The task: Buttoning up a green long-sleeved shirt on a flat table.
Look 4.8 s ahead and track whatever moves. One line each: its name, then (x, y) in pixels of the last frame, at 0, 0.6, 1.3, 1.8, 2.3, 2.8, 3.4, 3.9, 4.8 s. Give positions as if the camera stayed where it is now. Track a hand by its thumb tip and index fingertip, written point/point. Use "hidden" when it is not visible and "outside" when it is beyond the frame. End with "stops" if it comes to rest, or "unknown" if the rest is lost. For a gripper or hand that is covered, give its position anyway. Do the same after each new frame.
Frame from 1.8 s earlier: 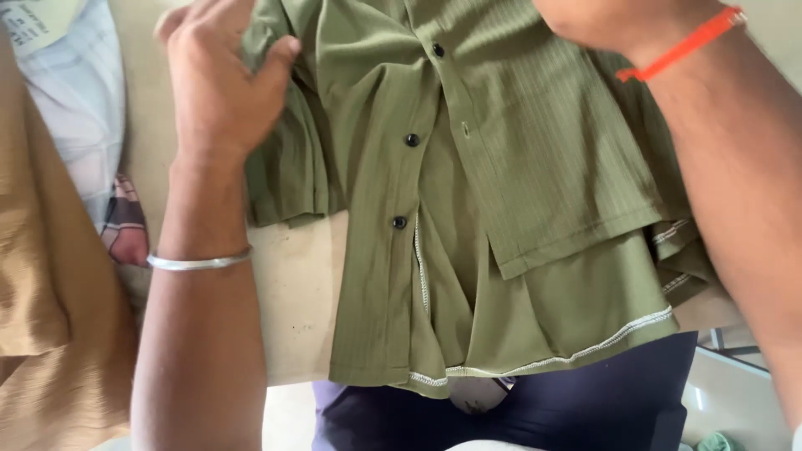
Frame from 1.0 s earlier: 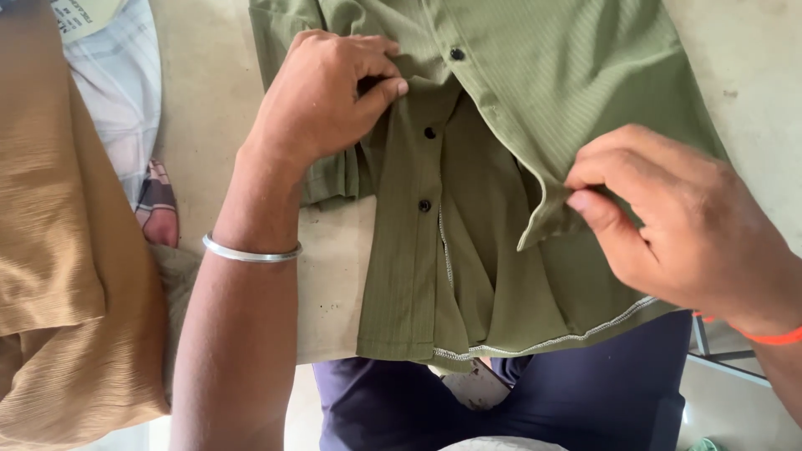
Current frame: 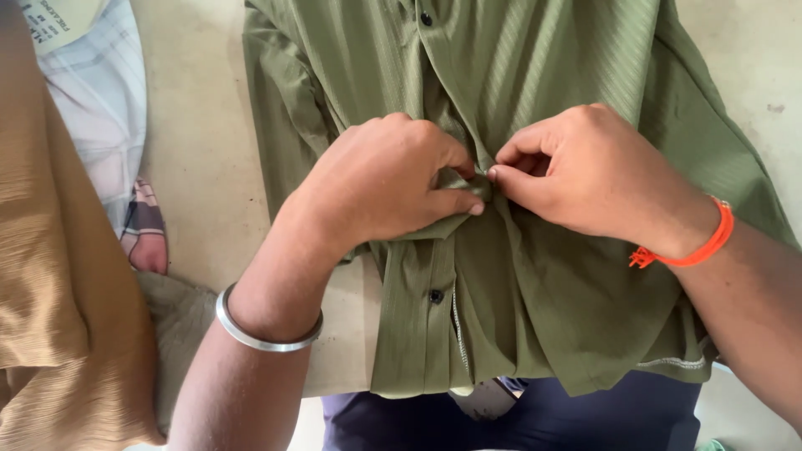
olive green button-up shirt: (489, 175) (492, 181) (501, 186) (495, 190) (495, 195) (503, 194) (523, 178) (618, 279) outside
left hand: (477, 208)/(465, 177) (482, 193)/(462, 181) (462, 142)/(460, 102) (453, 177)/(435, 144) (467, 170)/(468, 160) (458, 161)/(473, 156) (421, 232)/(350, 124) (471, 373)/(437, 258) outside/(459, 432)
right hand: (497, 176)/(500, 171) (492, 175)/(495, 182) (580, 245)/(589, 247) (484, 180)/(494, 166) (495, 167)/(511, 165) (505, 159)/(501, 154) (594, 126)/(623, 42) (664, 263)/(679, 164) outside

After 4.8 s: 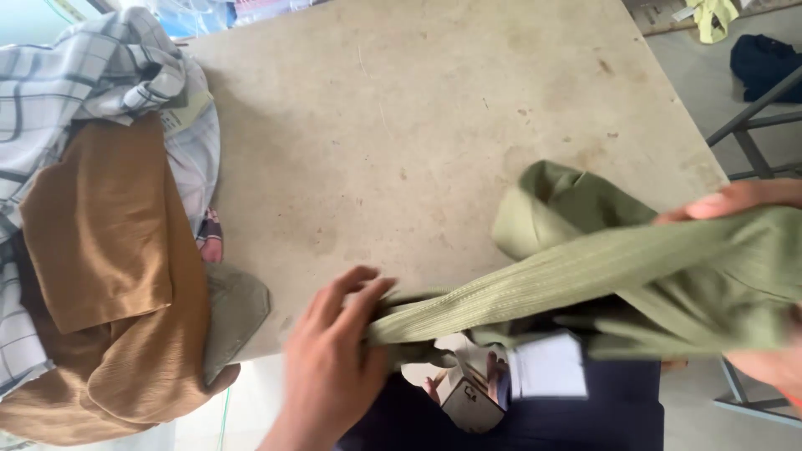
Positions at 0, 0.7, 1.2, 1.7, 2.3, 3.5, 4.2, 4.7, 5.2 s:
olive green button-up shirt: (589, 276) (514, 216) (465, 197) (476, 207) (488, 218) (443, 228) (448, 217) (451, 207) (452, 207)
left hand: (375, 342)/(391, 286) (248, 148)/(261, 161) (404, 207)/(376, 157) (425, 114)/(445, 75) (503, 63)/(523, 65) (400, 81)/(385, 91) (459, 71)/(440, 60) (347, 39)/(348, 47) (353, 58)/(351, 66)

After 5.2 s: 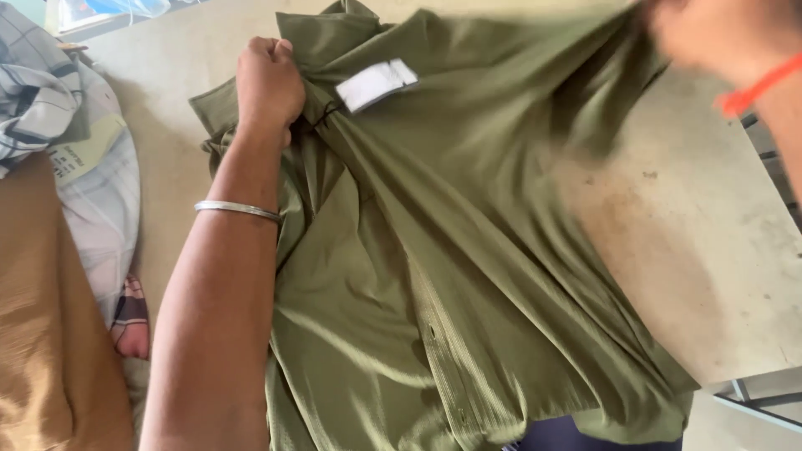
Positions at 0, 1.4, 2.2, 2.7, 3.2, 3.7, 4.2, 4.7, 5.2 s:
olive green button-up shirt: (432, 232) (457, 289) (475, 264) (484, 267) (511, 271) (491, 277) (471, 261) (485, 262) (463, 246)
left hand: (284, 40)/(286, 48) (283, 282)/(243, 244) (272, 123)/(278, 81) (328, 226)/(299, 144) outside/(146, 430) (204, 394)/(192, 365) (359, 219)/(326, 139) (406, 140)/(390, 115) (412, 121)/(405, 118)
right hand: (625, 55)/(609, 51) outside outside outside/(436, 427) outside outside (519, 220)/(509, 147) (573, 145)/(577, 136) (451, 64)/(458, 58)

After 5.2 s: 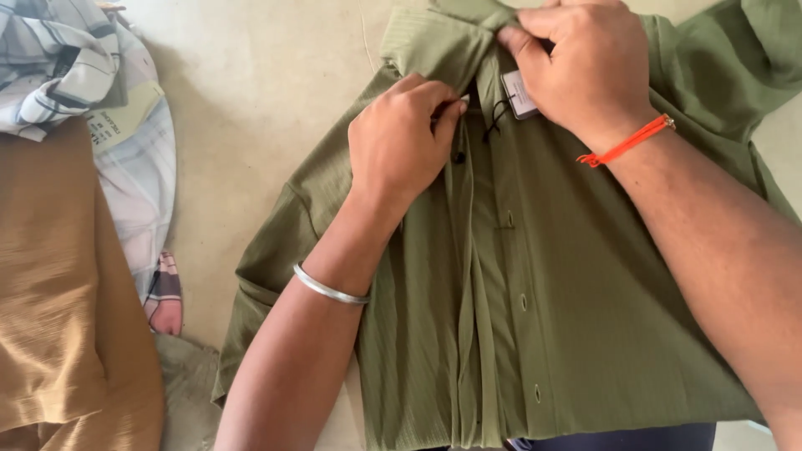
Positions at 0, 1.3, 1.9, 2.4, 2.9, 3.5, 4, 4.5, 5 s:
olive green button-up shirt: (508, 238) (512, 247) (520, 250) (517, 251) (514, 256) (521, 260) (522, 265) stops
left hand: (460, 102)/(451, 99) (461, 158)/(459, 151) (471, 153)/(463, 152) (475, 148)/(464, 150) (481, 147)/(478, 149) (488, 143)/(487, 145) (492, 144)/(485, 152) (492, 133)/(496, 144) (495, 135)/(493, 142)
right hand: (508, 39)/(515, 34) (482, 171)/(523, 145) (529, 162)/(535, 154) (542, 145)/(529, 137) (500, 165)/(516, 151) (522, 151)/(522, 139) (520, 150)/(519, 131) (511, 142)/(511, 134) (511, 147)/(505, 135)

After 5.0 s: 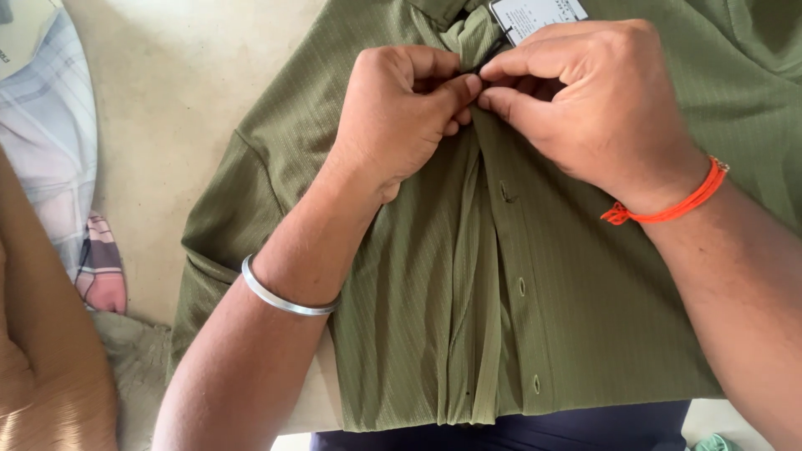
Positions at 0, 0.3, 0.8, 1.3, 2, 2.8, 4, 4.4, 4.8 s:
olive green button-up shirt: (501, 225) (499, 226) (502, 223) (495, 257) (518, 249) (520, 244) (505, 248) (495, 224) (496, 189)
left hand: (477, 77)/(475, 86) (475, 77)/(476, 91) (477, 80)/(474, 99) (468, 289)/(448, 241) (475, 261)/(461, 244) (484, 283)/(498, 264) (355, 253)/(376, 159) (396, 153)/(357, 68) (382, 59)/outside
right hand: (497, 88)/(490, 74) (492, 76)/(495, 61) (502, 67)/(499, 62) (501, 211)/(519, 209) (555, 233)/(550, 225) (562, 228)/(550, 217) (585, 355)/(592, 305) (534, 204)/(547, 114) (508, 88)/(522, 4)

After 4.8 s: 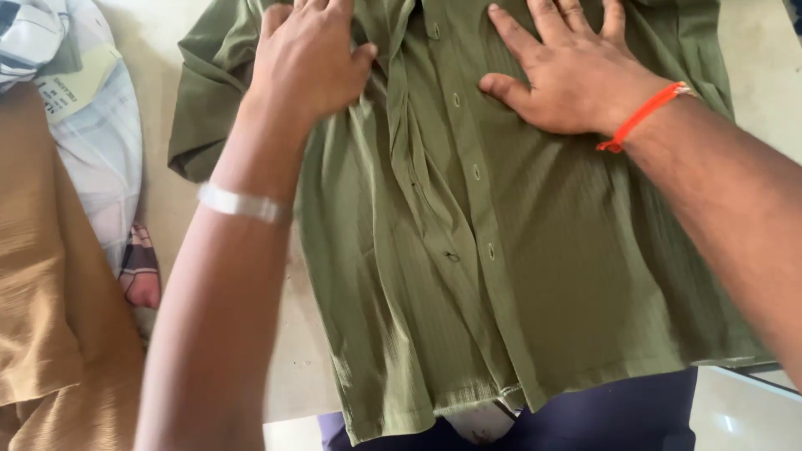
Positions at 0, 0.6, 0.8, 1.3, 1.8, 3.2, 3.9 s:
olive green button-up shirt: (482, 175) (484, 200) (480, 202) (481, 188) (467, 194) (464, 171) (467, 172)
left hand: (377, 60)/outside (383, 380)/(343, 281) (358, 389)/(332, 283) (422, 114)/(412, 68) (426, 142)/(431, 121) (436, 142)/(438, 128) (442, 131)/(439, 121)
right hand: (491, 84)/(505, 8) (462, 312)/(441, 276) (494, 307)/(485, 293) (461, 127)/(470, 107) (445, 139)/(476, 120) (472, 129)/(479, 124) (481, 125)/(481, 127)

